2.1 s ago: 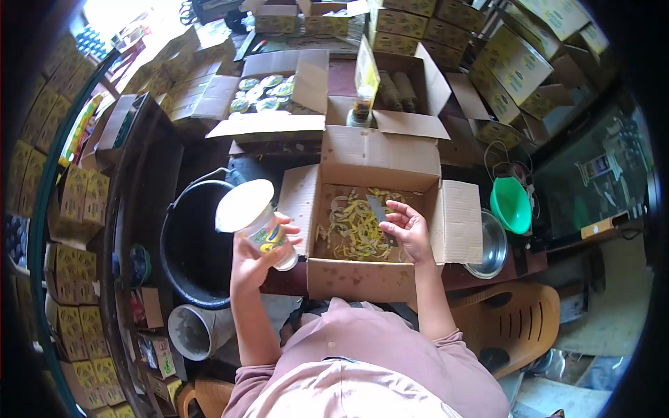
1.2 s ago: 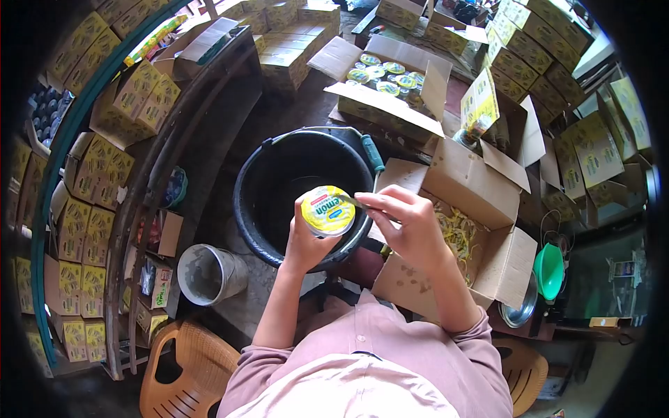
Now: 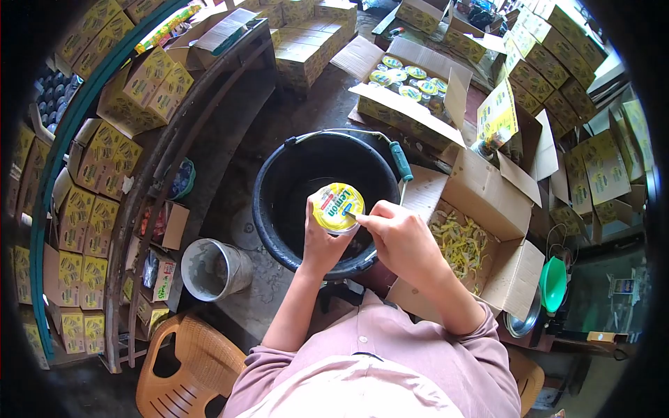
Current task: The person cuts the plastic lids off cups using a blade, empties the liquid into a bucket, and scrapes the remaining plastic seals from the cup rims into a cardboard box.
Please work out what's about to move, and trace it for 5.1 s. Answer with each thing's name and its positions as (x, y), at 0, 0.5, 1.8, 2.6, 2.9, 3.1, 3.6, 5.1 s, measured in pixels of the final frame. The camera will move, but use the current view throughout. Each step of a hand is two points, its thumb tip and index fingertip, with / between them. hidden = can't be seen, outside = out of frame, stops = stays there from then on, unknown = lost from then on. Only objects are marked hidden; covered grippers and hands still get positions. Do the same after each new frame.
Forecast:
clear plastic lemon drink cup: (338, 210) (344, 221) (349, 221) (335, 209) (309, 212) (305, 206) (302, 202) (305, 176)
flat metal blade: (354, 216) (356, 222) (361, 218) (453, 223) (464, 246) (470, 254) (463, 266) (463, 268)
left hand: (358, 224)/(330, 193) (370, 234)/(350, 206) (372, 237)/(358, 209) (344, 223)/(325, 187) (320, 224)/(331, 196) (313, 219)/(326, 197) (311, 219)/(317, 197) (312, 182)/(330, 165)
right hand: (379, 235)/(364, 222) (382, 227)/(367, 221) (381, 223)/(371, 218) (457, 229)/(460, 216) (464, 254)/(469, 245) (468, 257)/(477, 249) (464, 268)/(470, 263) (464, 270)/(469, 265)

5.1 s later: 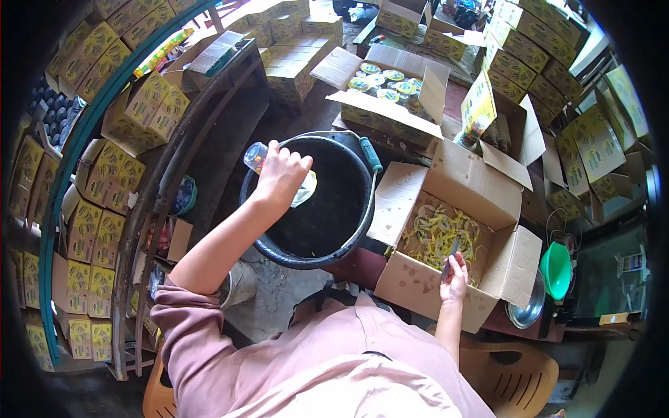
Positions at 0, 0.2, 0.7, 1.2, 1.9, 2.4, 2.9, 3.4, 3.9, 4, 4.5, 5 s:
clear plastic lemon drink cup: (280, 173) (279, 169) (273, 177) (289, 236) (314, 237) (297, 233) (310, 246) (367, 188) (482, 219) (484, 218) (492, 220) (492, 229)
flat metal blade: (451, 256) (450, 255) (452, 259) (446, 262) (480, 264) (469, 258) (472, 259) (482, 251) (524, 236) (519, 223) (509, 211) (508, 222)
left hand: (287, 179)/(301, 162) (285, 173)/(297, 159) (289, 193)/(286, 159) (305, 235)/(287, 219) (327, 234)/(302, 228) (309, 227)/(285, 224) (318, 242)/(297, 234) (382, 181)/(351, 163) (475, 237)/(484, 203) (475, 237)/(485, 202) (491, 240)/(494, 200) (494, 251)/(497, 215)
right hand: (451, 258)/(457, 253) (452, 258)/(457, 253) (451, 261)/(459, 255) (446, 268)/(454, 259) (479, 266)/(486, 259) (466, 264)/(473, 258) (470, 263)/(476, 257) (481, 255)/(485, 249) (519, 238)/(526, 232) (525, 234)/(530, 226) (518, 224)/(521, 214) (516, 231)/(519, 220)

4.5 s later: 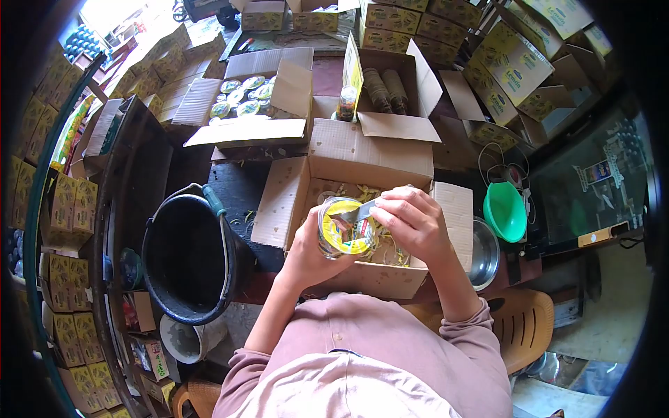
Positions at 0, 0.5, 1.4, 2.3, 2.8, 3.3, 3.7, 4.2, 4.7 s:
clear plastic lemon drink cup: (344, 228) (348, 238) (356, 271) (363, 219) (366, 230) (359, 252) (350, 261) (350, 274) (349, 257)
flat metal blade: (360, 212) (359, 228) (377, 226) (381, 210) (384, 214) (383, 215) (379, 219) (368, 229) (373, 205)
left hand: (353, 250)/(337, 204) (356, 264)/(353, 218) (346, 302)/(376, 288) (371, 241)/(349, 203) (376, 257)/(367, 213) (363, 278)/(375, 251) (344, 289)/(365, 277) (319, 275)/(370, 292) (318, 250)/(366, 274)
right hand: (382, 222)/(377, 210) (379, 233)/(373, 222) (372, 246)/(374, 236) (396, 209)/(393, 185) (393, 213)/(398, 188) (385, 228)/(386, 204) (374, 233)/(378, 212) (364, 243)/(368, 228) (377, 204)/(375, 203)

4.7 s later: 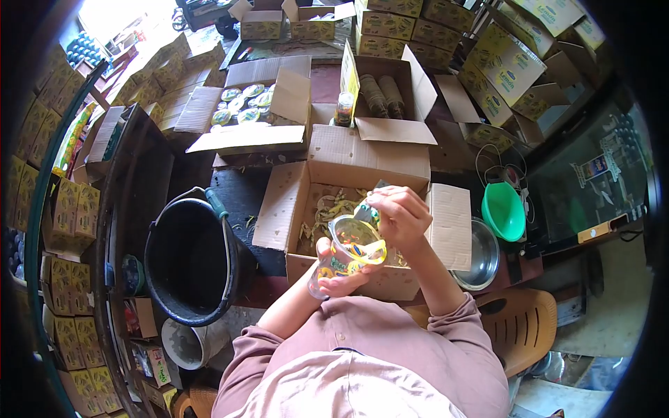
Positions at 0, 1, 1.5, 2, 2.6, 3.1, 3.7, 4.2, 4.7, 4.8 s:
clear plastic lemon drink cup: (347, 252) (346, 250) (345, 250) (348, 253) (341, 232) (338, 229) (340, 229) (341, 232) (345, 238) (346, 243)
flat metal blade: (370, 202) (341, 182) (333, 172) (330, 159) hidden hidden (377, 210) (370, 211) (370, 214) (368, 217)
left hand: (317, 246)/(364, 268) (317, 244)/(358, 263) (314, 244)/(356, 264) (321, 247)/(363, 264) (351, 263)/(338, 211) (347, 254)/(327, 205) (345, 255)/(326, 206) (352, 259)/(329, 208) (356, 270)/(335, 210) (354, 276)/(339, 215)
right hand: (374, 201)/(372, 200) (348, 190)/(338, 184) (340, 187)/(328, 181) (345, 171)/(327, 162) (394, 212)/(375, 185) (404, 203)/(383, 184) (384, 225)/(376, 213) (375, 228)/(368, 215) (370, 232)/(364, 226) (369, 235)/(363, 229)

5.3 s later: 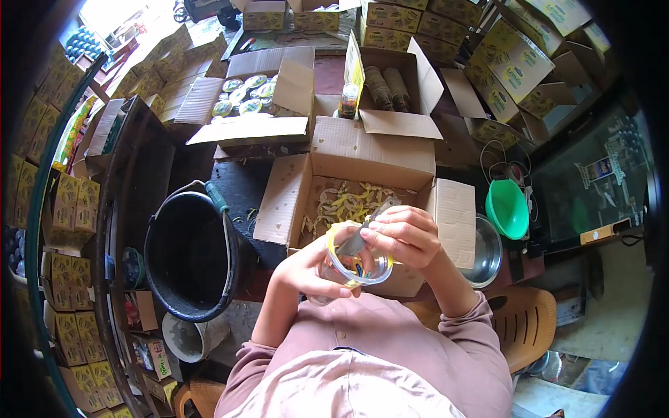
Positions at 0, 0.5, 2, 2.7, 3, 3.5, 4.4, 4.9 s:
clear plastic lemon drink cup: (352, 261) (344, 243) (329, 191) (322, 188) (330, 190) (328, 203) (339, 225) (340, 228)
flat metal blade: (368, 226) hidden (380, 218) (378, 223) (431, 236) (485, 249) (471, 262) (467, 267)
left hand: (350, 297)/(369, 241) (343, 276)/(345, 220) (325, 202)/(323, 145) (320, 199)/(305, 144) (325, 206)/(303, 150) (330, 222)/(303, 169) (346, 243)/(319, 194) unknown
right hand: (372, 241)/(369, 232) (396, 217)/(384, 208) (395, 230)/(393, 226) (396, 228)/(391, 226) (424, 240)/(418, 236) (481, 259)/(490, 248) (477, 255)/(478, 248) (471, 273)/(475, 270)

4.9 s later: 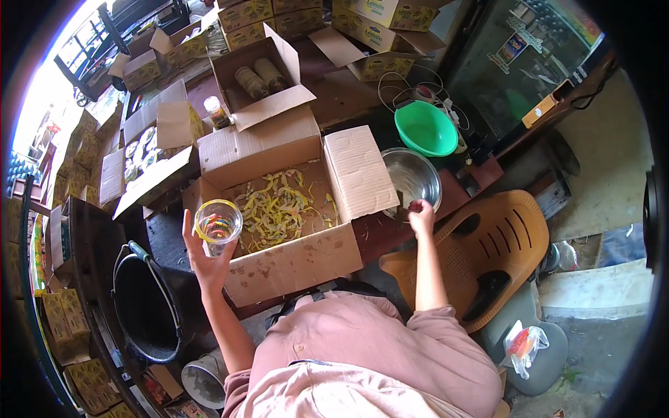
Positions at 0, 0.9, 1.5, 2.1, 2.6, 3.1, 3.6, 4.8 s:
clear plastic lemon drink cup: (217, 230) (219, 234) (227, 230) (220, 225) (216, 224) (220, 225) (208, 231) (197, 243)
flat metal blade: (400, 205) (392, 219) (378, 220) (354, 222) (354, 222) (354, 222) (354, 222) hidden
right hand: (407, 209)/(411, 205) (407, 207)/(412, 210) (317, 189)/(321, 180) (238, 221)/(247, 223) (233, 217)/(239, 218) (237, 202)/(242, 202) (270, 216)/(270, 201) (389, 212)/(388, 209)

